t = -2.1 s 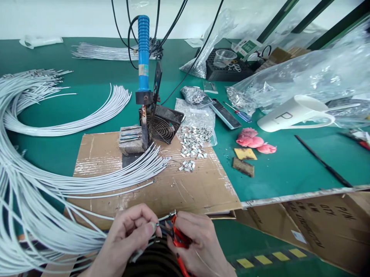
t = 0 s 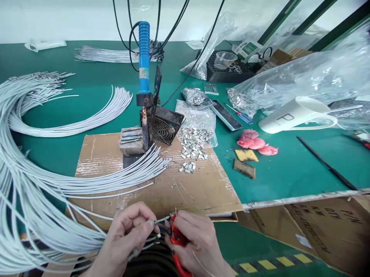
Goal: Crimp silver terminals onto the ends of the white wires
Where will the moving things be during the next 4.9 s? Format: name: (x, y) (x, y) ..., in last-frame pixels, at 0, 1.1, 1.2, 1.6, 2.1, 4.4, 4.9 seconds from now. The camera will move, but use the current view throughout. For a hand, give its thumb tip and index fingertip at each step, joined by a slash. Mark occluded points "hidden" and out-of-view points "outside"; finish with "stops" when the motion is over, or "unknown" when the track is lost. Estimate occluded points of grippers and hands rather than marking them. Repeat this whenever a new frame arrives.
red-handled scissors: (176, 237) (175, 236) (175, 236) (176, 238) (178, 240) (256, 231) (250, 222)
small bunch of white wires: (146, 229) (145, 227) (145, 227) (147, 229) (148, 234) (139, 220) (155, 212)
left hand: (154, 217)/(155, 230) (153, 214)/(154, 229) (153, 215)/(155, 230) (155, 217)/(156, 231) (161, 219)/(159, 236) (140, 206)/(143, 213) (160, 202)/(161, 208)
right hand: (169, 223)/(178, 245) (168, 223)/(181, 246) (169, 224)/(180, 246) (171, 225)/(177, 245) (176, 229)/(180, 247) (237, 204)/(249, 238) (229, 200)/(234, 225)

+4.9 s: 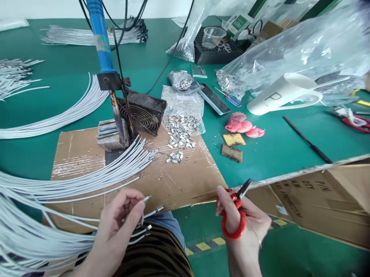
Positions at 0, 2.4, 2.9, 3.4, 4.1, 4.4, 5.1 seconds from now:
red-handled scissors: (234, 206) hidden hidden outside (139, 265) (158, 244) (129, 271)
small bunch of white wires: (139, 209) (94, 260) outside (94, 276) (104, 265) (100, 257) (84, 273)
left hand: (143, 199)/(145, 203) (105, 256)/(113, 254) (98, 271)/outside (103, 267)/outside (112, 254)/(120, 264) (103, 247)/(116, 254) (84, 269)/(105, 265)

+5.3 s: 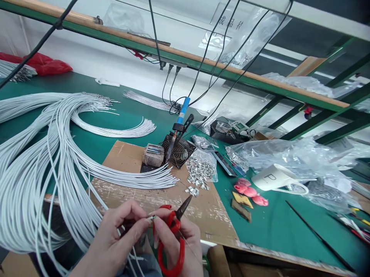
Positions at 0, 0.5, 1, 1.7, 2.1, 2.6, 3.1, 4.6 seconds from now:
red-handled scissors: (173, 229) (173, 236) (174, 229) (171, 238) (165, 239) (164, 239) (164, 237) (166, 240)
small bunch of white wires: (139, 224) (132, 227) (138, 227) (136, 228) (136, 229) (135, 230) (135, 229) (135, 232)
thin solder wire: (187, 245) (192, 241) hidden hidden hidden hidden hidden (183, 254)
left hand: (151, 214)/(145, 232) (150, 219)/(140, 234) (153, 213)/(148, 230) (154, 206)/(149, 223) (153, 211)/(150, 225) (152, 213)/(149, 226) (152, 212)/(149, 228) (149, 214)/(147, 233)
right hand: (153, 216)/(148, 218) (151, 222)/(150, 232) (154, 210)/(148, 218) (158, 220)/(177, 245) (157, 229)/(176, 244) (157, 230)/(174, 244) (156, 230)/(173, 242) (153, 225)/(168, 247)

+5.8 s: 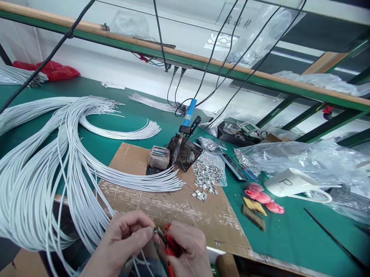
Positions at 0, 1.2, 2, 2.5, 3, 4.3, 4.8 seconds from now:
red-handled scissors: (169, 247) (173, 246) (173, 245) (243, 236) (201, 241) (250, 255) (259, 266)
small bunch of white wires: (142, 239) (144, 231) (144, 231) (132, 232) (146, 233) (144, 261) (151, 250)
left hand: (162, 223)/(154, 239) (160, 213)/(154, 230) (159, 216)/(154, 230) (146, 212)/(146, 225) (159, 215)/(152, 228) (145, 261)/(152, 264) (146, 243)/(153, 254)
right hand: (165, 238)/(179, 256) (168, 238)/(182, 258) (171, 233)/(180, 256) (220, 214)/(220, 247) (180, 221)/(176, 229) (229, 232)/(242, 268) (231, 239)/(239, 273)

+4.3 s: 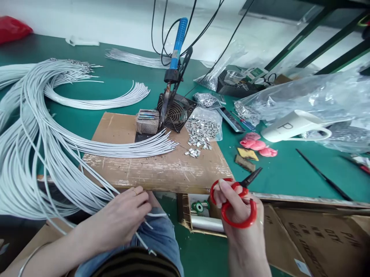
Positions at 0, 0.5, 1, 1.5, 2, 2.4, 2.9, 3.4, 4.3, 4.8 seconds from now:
red-handled scissors: (237, 197) (237, 201) (229, 178) (226, 168) (234, 174) stops
small bunch of white wires: (142, 214) (142, 207) (153, 193) (140, 150) (147, 157) (152, 151) (146, 146) (146, 147) (151, 150) (148, 150)
small silver terminal: hidden hidden hidden hidden hidden hidden (196, 161) (193, 155) (181, 157) (161, 147)
thin solder wire: hidden hidden hidden hidden hidden hidden (225, 179) (223, 174) (210, 168) (192, 154)
left hand: (142, 214)/(149, 214) (136, 203)/(144, 210) (170, 198)/(176, 202) (150, 141)/(150, 150) (160, 152)/(153, 169) (156, 140)/(155, 152) (158, 136)/(155, 150) (159, 140)/(154, 154) (160, 140)/(152, 157) (161, 145)/(155, 158)
right hand: (218, 180)/(229, 206) (220, 186)/(226, 210) (224, 172)/(225, 176) (240, 158)/(217, 166) (177, 151)/(153, 179) (202, 153)/(204, 157) (198, 159)/(199, 164) (195, 153)/(194, 159) (180, 155)/(180, 160) (163, 148)/(157, 147)

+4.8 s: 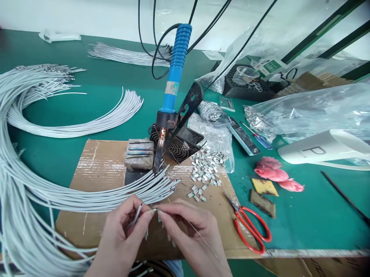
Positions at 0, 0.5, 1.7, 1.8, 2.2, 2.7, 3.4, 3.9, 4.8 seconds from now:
small bunch of white wires: (138, 215) (141, 215) (129, 201) (131, 202) (132, 203) (126, 201) (127, 202) (130, 206) (135, 213)
small silver terminal: (155, 210) (154, 214) (179, 190) (177, 190) (177, 190) (175, 192) (174, 192) (168, 207) (164, 209)
thin solder wire: (198, 233) (184, 231) (206, 213) (206, 217) (205, 214) (202, 211) (201, 212) (197, 221) (193, 222)
left hand: (155, 207)/(147, 225) (155, 203)/(149, 220) (139, 197)/(143, 199) (142, 199)/(146, 201) (144, 201)/(148, 202) (138, 198)/(140, 199) (138, 198)/(144, 202) (143, 202)/(144, 209) (148, 207)/(148, 219)
right hand: (158, 213)/(150, 213) (156, 207)/(149, 217) (180, 193)/(177, 190) (179, 193)/(176, 192) (179, 193)/(177, 190) (176, 195)/(176, 192) (175, 195)/(174, 194) (169, 204)/(169, 203) (165, 205)/(164, 207)

